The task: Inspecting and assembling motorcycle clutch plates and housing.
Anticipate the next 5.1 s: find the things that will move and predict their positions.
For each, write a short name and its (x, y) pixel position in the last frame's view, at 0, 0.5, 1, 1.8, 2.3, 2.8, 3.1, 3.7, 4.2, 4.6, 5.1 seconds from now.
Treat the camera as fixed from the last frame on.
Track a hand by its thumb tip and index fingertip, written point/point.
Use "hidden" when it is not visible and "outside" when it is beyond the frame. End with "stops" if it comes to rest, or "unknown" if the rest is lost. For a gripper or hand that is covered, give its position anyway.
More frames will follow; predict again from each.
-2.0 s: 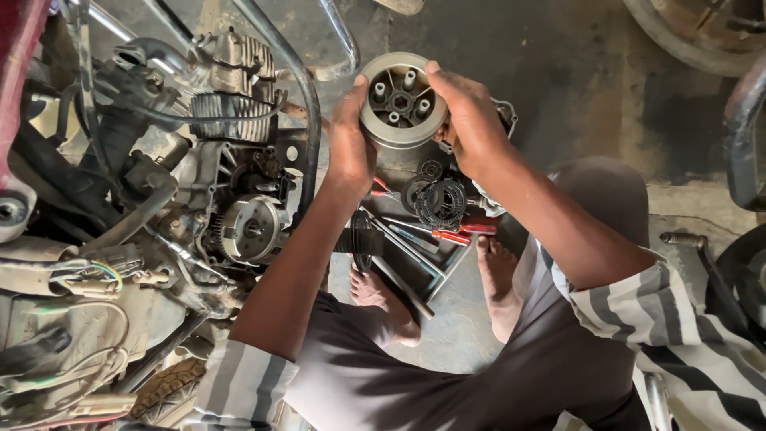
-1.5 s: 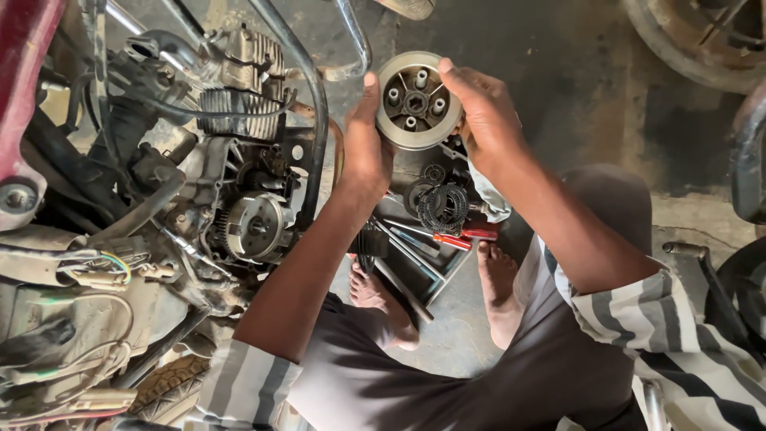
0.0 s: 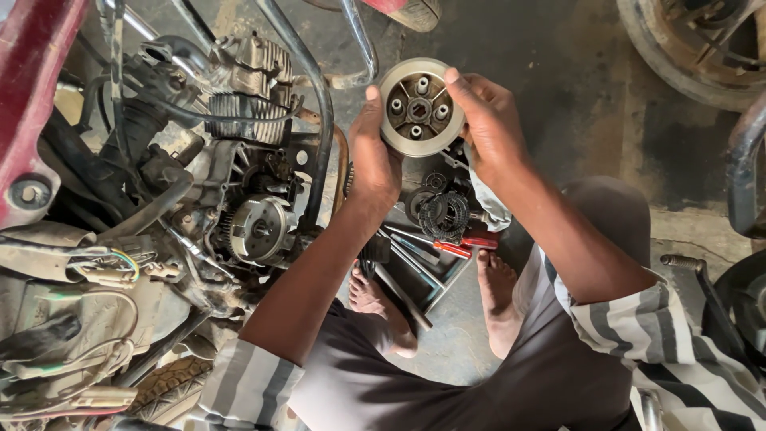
round silver clutch hub and pressure plate assembly: (419, 108) (419, 110) (418, 113) (414, 114) (412, 117) (418, 104) (423, 102) (422, 99) (423, 97) (423, 93) (423, 85)
left hand: (368, 89)/(401, 80) (371, 92)/(399, 86) (366, 91)/(398, 85) (369, 92)/(390, 89) (399, 104)/(396, 90) (405, 108)/(409, 68) (422, 131)/(409, 62) (424, 134)/(403, 61) (426, 127)/(401, 57) (429, 136)/(397, 57) (436, 139)/(394, 48)
right hand: (454, 75)/(448, 89) (455, 72)/(447, 89) (449, 79)/(442, 94) (421, 100)/(426, 96) (396, 159)/(427, 70) (426, 107)/(432, 69) (433, 112)/(433, 63) (436, 117)/(429, 60) (434, 109)/(433, 57) (437, 118)/(431, 56) (442, 120)/(429, 43)

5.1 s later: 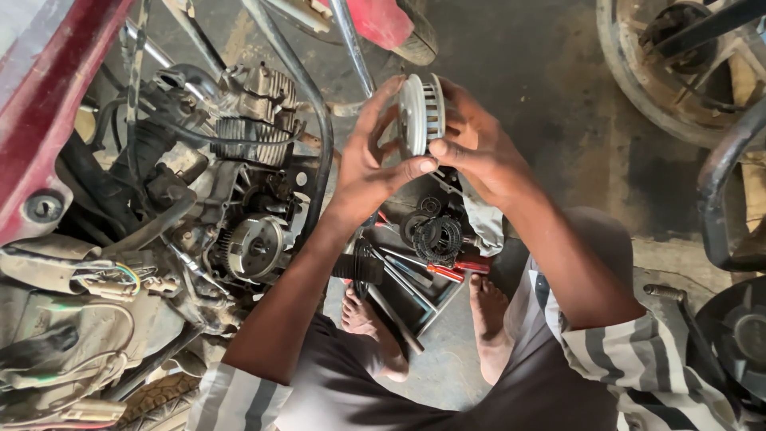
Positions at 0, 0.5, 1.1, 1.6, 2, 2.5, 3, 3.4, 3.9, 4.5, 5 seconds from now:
left hand: (432, 167)/(396, 83) (437, 182)/(404, 84) (438, 181)/(399, 82) (435, 183)/(398, 85) (433, 178)/(391, 82) (433, 181)/(393, 82) (431, 179)/(387, 83) (429, 175)/(385, 86) (430, 181)/(386, 88) (432, 178)/(386, 82) (437, 182)/(388, 86)
right hand: (438, 150)/(428, 80) (444, 161)/(431, 81) (441, 163)/(430, 78) (438, 166)/(423, 85) (433, 163)/(425, 81) (436, 164)/(421, 86) (428, 164)/(420, 83) (427, 153)/(419, 83) (423, 158)/(415, 88) (425, 153)/(413, 85) (449, 146)/(431, 89)

